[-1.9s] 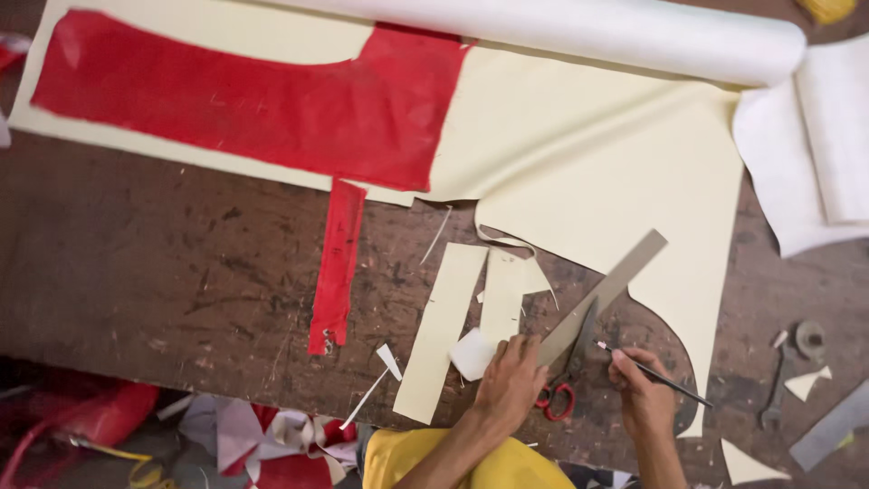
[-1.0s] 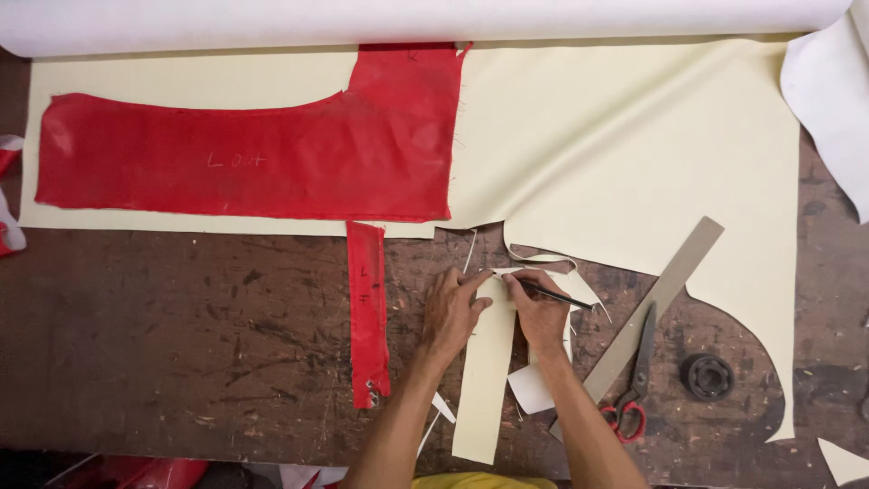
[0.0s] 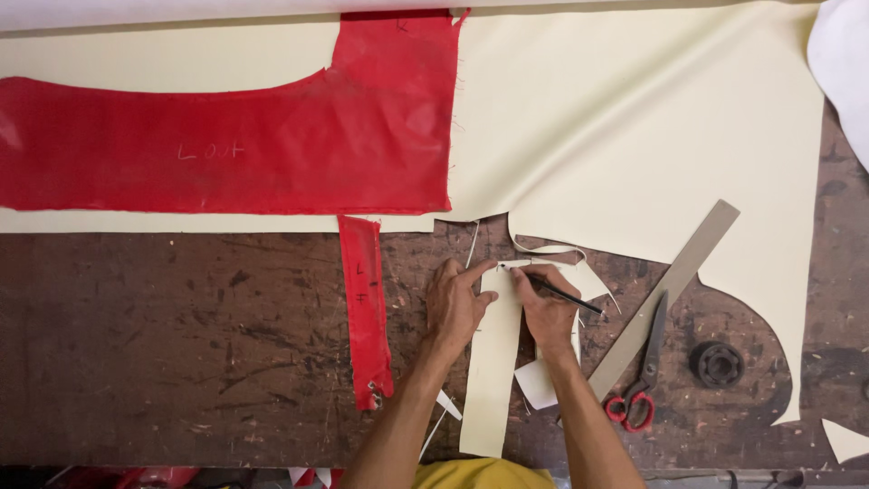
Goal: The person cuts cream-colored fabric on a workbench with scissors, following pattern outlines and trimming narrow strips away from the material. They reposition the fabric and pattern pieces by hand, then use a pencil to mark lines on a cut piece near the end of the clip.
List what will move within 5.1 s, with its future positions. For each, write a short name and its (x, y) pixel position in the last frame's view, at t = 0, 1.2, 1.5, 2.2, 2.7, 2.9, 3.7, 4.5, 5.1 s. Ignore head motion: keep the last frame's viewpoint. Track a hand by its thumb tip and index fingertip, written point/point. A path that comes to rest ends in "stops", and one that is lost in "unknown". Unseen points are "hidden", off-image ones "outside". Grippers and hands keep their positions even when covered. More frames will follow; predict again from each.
black pencil: (557, 289) (557, 288) (557, 290) (603, 318) (548, 347) (531, 345) (560, 335) (599, 325) (639, 315)
long cream fabric strip: (492, 361) (492, 364) (492, 360) (490, 355) (477, 344) (465, 313) (512, 334) outside outside
cream fabric strip with folded white end: (540, 369) (540, 369) (540, 369) (540, 369) (572, 353) (590, 341) (545, 302) outside outside
left hand: (496, 299)/(491, 262) (499, 293)/(497, 261) (501, 293)/(497, 261) (492, 296)/(477, 265) (462, 342)/(449, 331) (449, 326)/(435, 309) (486, 333)/(471, 293) (709, 327)/(726, 282) (371, 353)/(363, 332)
right hand: (515, 273)/(518, 269) (521, 273)/(525, 268) (520, 276)/(524, 271) (579, 289)/(582, 277) (545, 322)/(559, 309) (524, 323)/(536, 311) (546, 333)/(547, 326) (688, 371)/(700, 364) (630, 302)/(619, 282)

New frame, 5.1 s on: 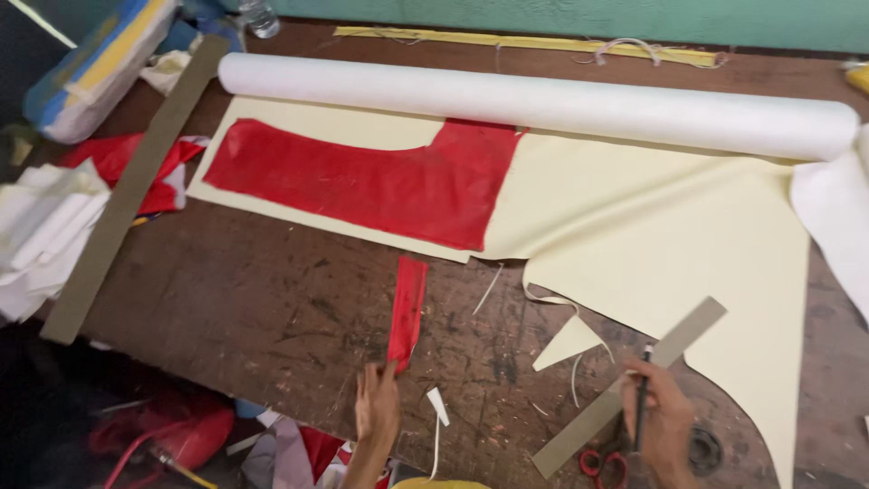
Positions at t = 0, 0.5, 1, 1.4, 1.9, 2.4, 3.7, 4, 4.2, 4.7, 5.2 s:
black pencil: (641, 399) (641, 484) (684, 461) (682, 461) (739, 487) hidden hidden (843, 430) stops
large cream fabric sheet: (638, 238) (638, 238) (638, 238) (624, 226) (633, 231) (631, 234) (628, 227) (619, 230) (616, 229) (607, 224) (627, 236)
triangular cream fabric scrap: (568, 341) (568, 341) (587, 333) (560, 356) (508, 373) (509, 383) (520, 372) (522, 396) (523, 393) (529, 383) (523, 395)
red-handled scissors: (608, 448) (608, 448) (608, 448) (608, 448) (608, 448) (608, 448) (608, 448) (608, 448) (612, 431) (622, 385) (631, 341)
round black bearing weight: (702, 451) (702, 451) (695, 441) (702, 442) (734, 432) stops
left hand: (394, 385)/(393, 362) (420, 403)/(416, 387) (556, 353)/(568, 318) (525, 360)/(541, 342) (482, 359)/(477, 351) (494, 363)/(492, 350) (498, 354)/(492, 337) (491, 371)/(478, 354) unknown
right hand: (635, 385)/(625, 363) (624, 465)/(628, 451) (648, 434)/(685, 432) (645, 433)/(682, 431) (712, 463)/(743, 459) (763, 469)/(781, 476) (797, 409)/(837, 420) (618, 427)/(630, 422) (596, 397)/(606, 397) (617, 393)/(626, 390) (581, 330)/(594, 322)

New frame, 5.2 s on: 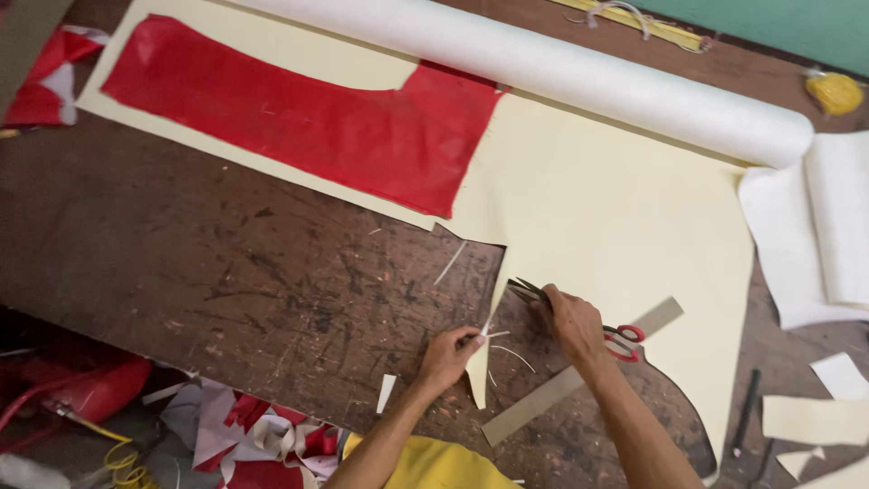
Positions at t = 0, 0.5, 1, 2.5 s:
triangular cream fabric scrap: (478, 369) (375, 420) (351, 398) hidden
red-handled scissors: (584, 321) (597, 377) (564, 405) (718, 374)
left hand: (480, 341)/(477, 336) (377, 393)/(377, 385) (363, 393)/(364, 365) (455, 336)/(450, 330)
right hand: (532, 303)/(545, 295) (554, 341)/(561, 337) (529, 363)/(578, 359) (673, 374)/(718, 366)

